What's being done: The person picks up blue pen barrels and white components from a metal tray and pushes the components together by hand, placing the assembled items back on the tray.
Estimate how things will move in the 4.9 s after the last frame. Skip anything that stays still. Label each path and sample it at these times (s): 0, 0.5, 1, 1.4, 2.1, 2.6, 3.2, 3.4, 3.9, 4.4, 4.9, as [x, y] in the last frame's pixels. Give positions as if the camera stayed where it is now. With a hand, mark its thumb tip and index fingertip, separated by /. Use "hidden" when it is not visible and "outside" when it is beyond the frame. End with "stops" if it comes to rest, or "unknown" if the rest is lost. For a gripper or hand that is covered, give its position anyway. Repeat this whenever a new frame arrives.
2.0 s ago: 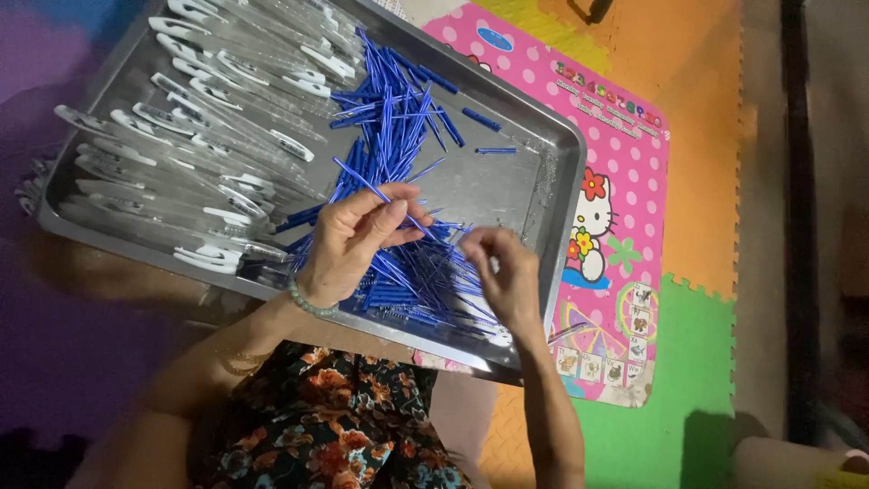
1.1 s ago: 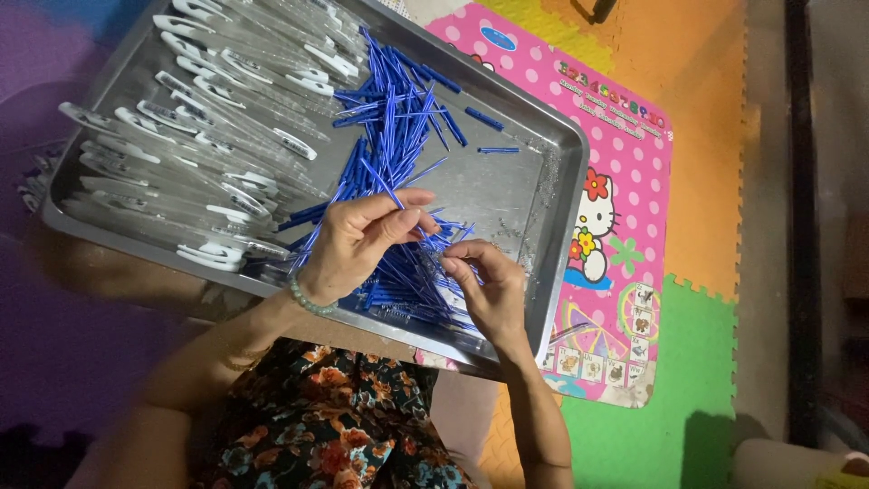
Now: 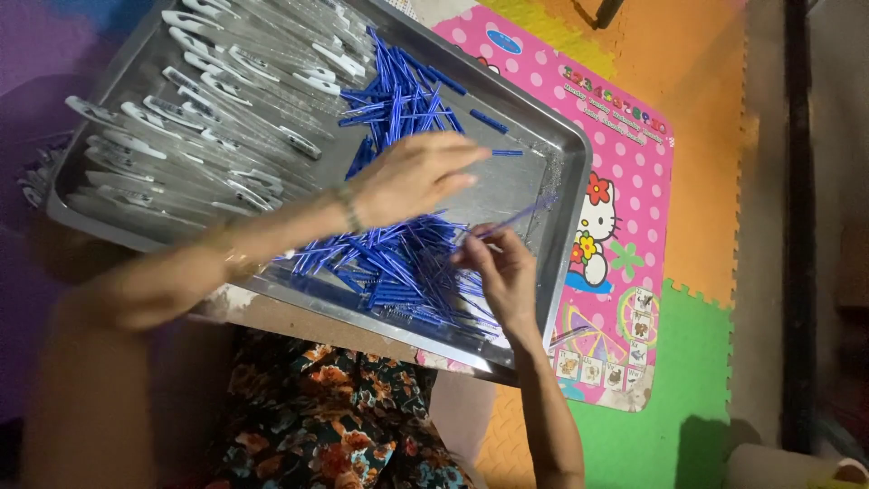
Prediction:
thin blue ink refill: [505, 223] [550, 231] [540, 227] [530, 220] [527, 221] hidden hidden hidden hidden hidden hidden
clear pen barrel with white clip: hidden hidden hidden hidden [413, 231] [398, 217] [410, 220] [417, 225] [414, 220] [419, 234] [424, 234]
short blue pen plunger: [455, 122] [455, 122] [455, 122] [455, 122] [455, 122] [455, 122] [499, 185] [486, 195] [473, 219] [508, 225] [516, 217]
left hand: [472, 180]/[486, 158] [480, 177]/[483, 171] [313, 90]/[318, 89] [336, 108]/[338, 96] [439, 238]/[450, 221] [414, 225]/[422, 201] [437, 224]/[450, 202] [444, 229]/[458, 207] [445, 223]/[462, 204] [446, 239]/[464, 223] [447, 241]/[462, 219]
right hand: [469, 240]/[468, 234] [512, 237]/[511, 230] [503, 232]/[494, 224] [491, 223]/[476, 218] [467, 226]/[464, 219] [461, 168]/[471, 157] [480, 204]/[482, 190] [470, 218]/[498, 174] [472, 233]/[472, 211] [482, 231]/[497, 205] [494, 222]/[506, 200]

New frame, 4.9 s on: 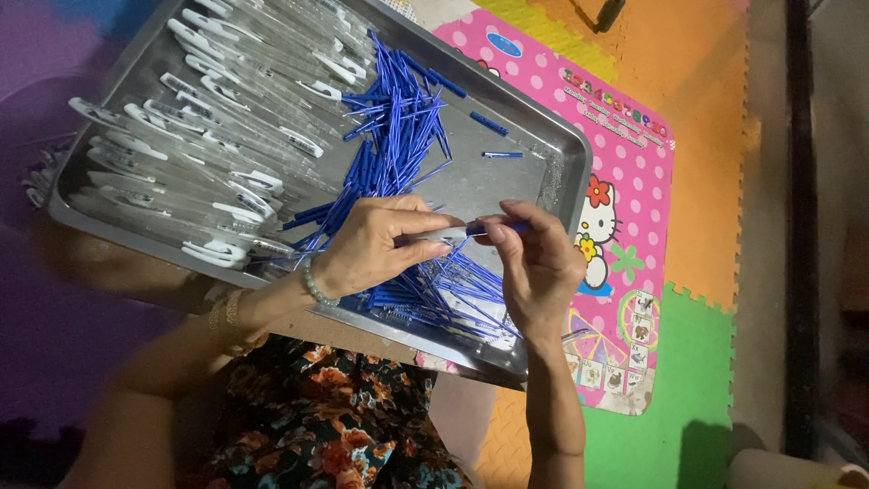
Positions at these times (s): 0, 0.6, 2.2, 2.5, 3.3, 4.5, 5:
thin blue ink refill: hidden hidden hidden hidden [500, 186] [508, 204] [500, 212]
left hand: [447, 245]/[461, 223] [457, 246]/[466, 224] [89, 62]/[100, 57] [345, 151]/[355, 155] [454, 236]/[458, 241] [475, 224]/[487, 216] [475, 226]/[485, 218]
right hand: [493, 226]/[504, 204] [488, 219]/[522, 202] [456, 197]/[449, 192] [485, 236]/[483, 216] [509, 211]/[515, 190] [488, 230]/[484, 238] [485, 233]/[491, 234]

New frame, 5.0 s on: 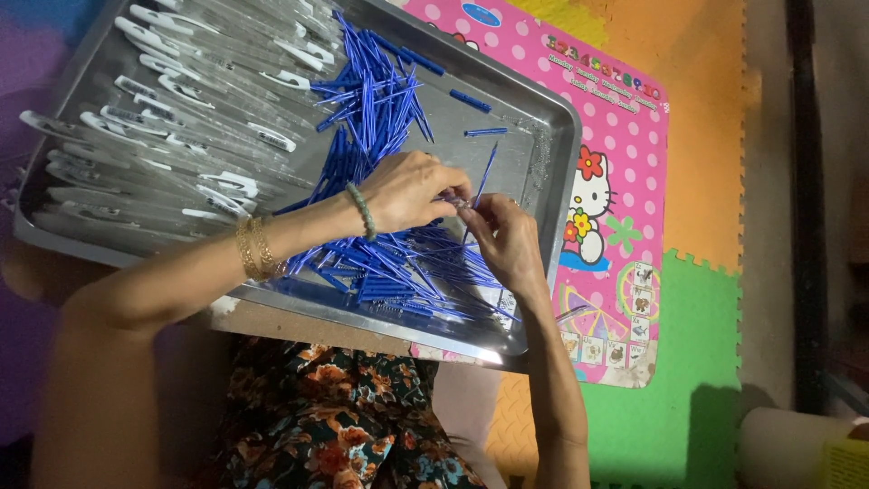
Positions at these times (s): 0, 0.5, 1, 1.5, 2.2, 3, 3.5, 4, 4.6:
thin blue ink refill: [479, 193] [490, 189] [489, 190] [490, 186] [497, 183] [537, 191] [537, 193] [536, 193] [491, 199]
left hand: [454, 209]/[463, 200] [452, 184]/[483, 166] [462, 204]/[469, 201] [461, 195]/[466, 198] [463, 193]/[471, 195] [451, 194]/[469, 190] [453, 196]/[471, 192] [451, 197]/[470, 193] [433, 173]/[459, 163]
right hand: [465, 215]/[472, 216] [470, 203]/[481, 212] [467, 210]/[476, 214] [468, 203]/[479, 208] [478, 193]/[483, 186] [522, 184]/[519, 184] [521, 187]/[519, 187] [525, 186]/[519, 188] [504, 210]/[492, 192]

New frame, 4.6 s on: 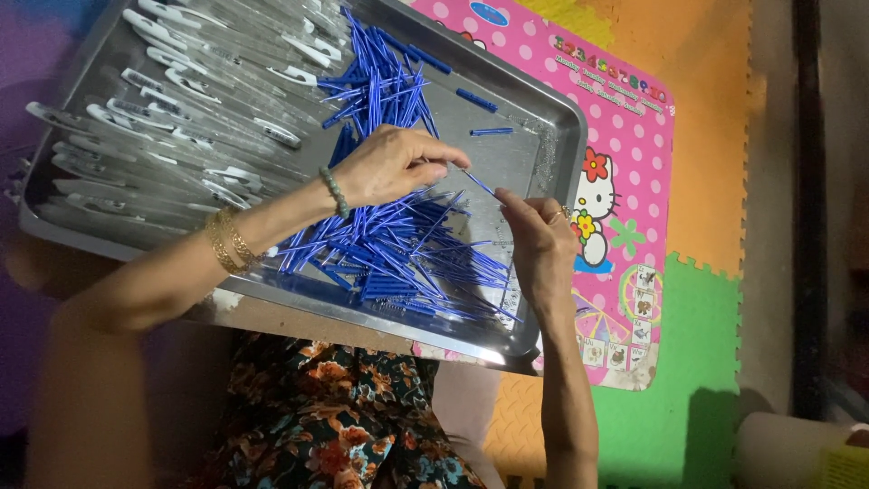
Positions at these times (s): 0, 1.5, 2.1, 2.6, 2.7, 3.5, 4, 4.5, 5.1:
thin blue ink refill: [497, 197] [506, 221] [511, 234] [521, 207] [522, 199] [532, 191] hidden hidden hidden
clear pen barrel with white clip: hidden hidden hidden [338, 73] [372, 101] [424, 171] [414, 151] [363, 165] [366, 155]
left hand: [440, 169]/[467, 161] [447, 201]/[461, 199] [347, 89]/[365, 69] [362, 76]/[353, 74] [396, 97]/[383, 91] [426, 177]/[438, 166] [423, 154]/[435, 114] [377, 145]/[394, 95] [389, 173]/[397, 150]
right hand: [510, 209]/[499, 190] [513, 225]/[515, 188] [495, 229]/[485, 218] [498, 198]/[488, 184] [495, 185]/[484, 171] [488, 178]/[481, 177] [481, 144]/[481, 95] [414, 171]/[396, 140] [449, 176]/[446, 170]

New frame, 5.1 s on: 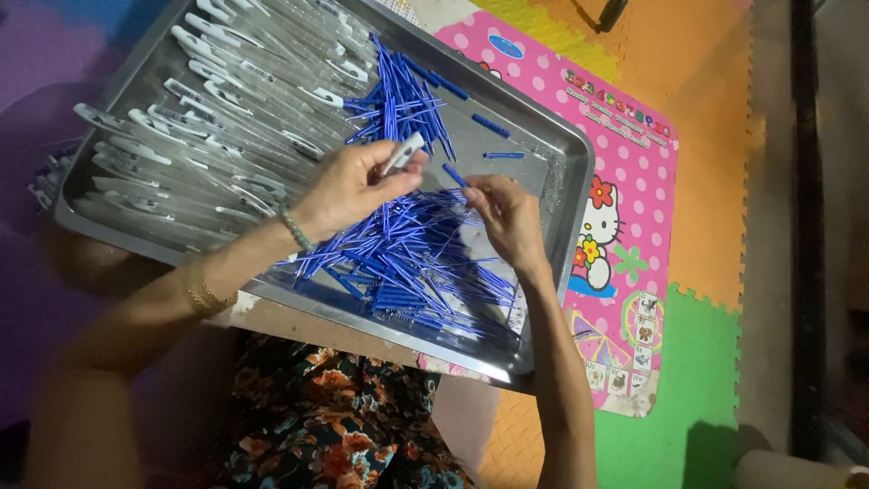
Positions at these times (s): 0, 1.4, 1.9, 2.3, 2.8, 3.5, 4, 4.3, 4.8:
clear pen barrel with white clip: [391, 166] [417, 220] [417, 221] [421, 222] [422, 219] hidden hidden hidden hidden
short blue pen plunger: [459, 181] [500, 196] [498, 207] [494, 213] [494, 210] hidden hidden hidden hidden
left hand: [412, 183]/[420, 162] [443, 230]/[471, 193] [441, 233]/[467, 196] [442, 232]/[462, 206] [444, 230]/[460, 210] [246, 299]/[285, 107] unknown
right hand: [466, 191]/[463, 185] [510, 196]/[520, 184] [502, 198]/[504, 186] [482, 208]/[487, 194] [478, 204]/[493, 183] [540, 222]/[566, 180] [484, 224]/[482, 209] [496, 234]/[495, 203] [557, 233]/[550, 220]

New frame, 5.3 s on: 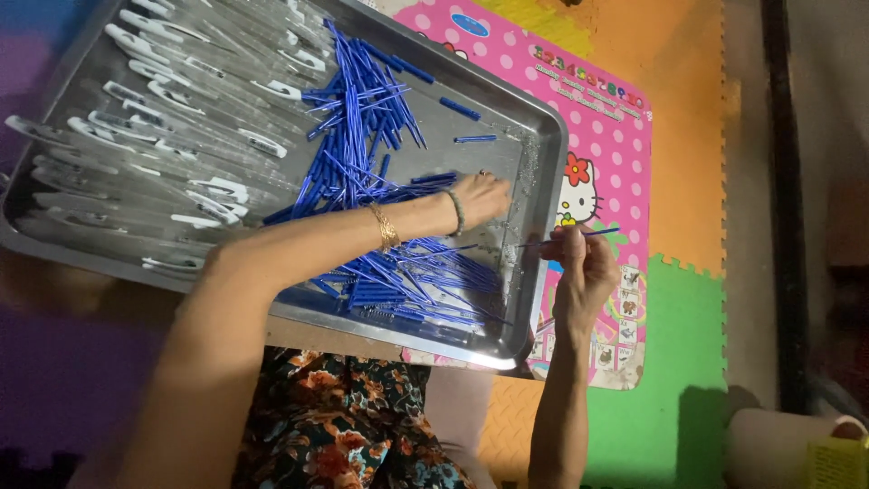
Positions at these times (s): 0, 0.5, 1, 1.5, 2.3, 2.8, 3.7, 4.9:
thin blue ink refill: [568, 238] [573, 232] [560, 229] [550, 229] [499, 217] [487, 195] hidden hidden
clear pen barrel with white clip: [228, 128] [228, 128] [228, 128] [228, 128] [238, 133] [351, 177] [348, 191] [376, 203]
short blue pen plunger: [475, 139] [475, 139] [475, 139] [475, 139] [475, 139] [475, 139] [467, 139] [461, 190]
left hand: [490, 205]/[490, 209] [497, 210]/[505, 203] [503, 220]/[513, 215] [490, 217]/[500, 202] [274, 155]/[275, 146] [381, 187]/[393, 170] [372, 158]/[385, 134] [398, 211]/[419, 183]
right hand: [577, 231]/[565, 230] [583, 227]/[576, 224] [563, 224]/[559, 221] [532, 224]/[519, 217] [481, 215]/[472, 209] [457, 190]/[449, 181] [478, 146]/[470, 131] [482, 189]/[482, 177]

